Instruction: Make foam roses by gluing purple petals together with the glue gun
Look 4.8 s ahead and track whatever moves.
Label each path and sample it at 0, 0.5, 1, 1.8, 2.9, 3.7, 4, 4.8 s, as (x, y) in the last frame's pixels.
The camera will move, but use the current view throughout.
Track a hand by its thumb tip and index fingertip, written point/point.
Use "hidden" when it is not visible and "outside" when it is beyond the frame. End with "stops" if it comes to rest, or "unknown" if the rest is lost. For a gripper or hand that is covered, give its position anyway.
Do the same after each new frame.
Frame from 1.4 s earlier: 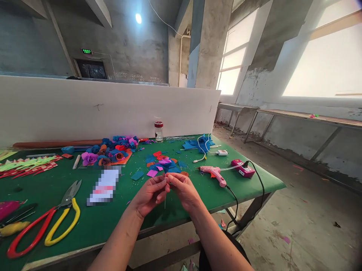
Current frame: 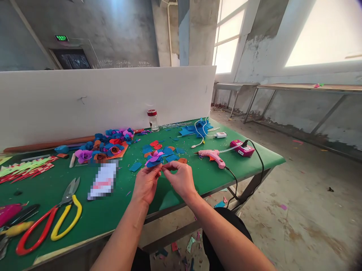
pink hot glue gun: (213, 155) (213, 155) (213, 155) hidden (174, 156) stops
right hand: (164, 168)/(160, 169) (163, 167)/(159, 166) (206, 147)/(203, 145) unknown

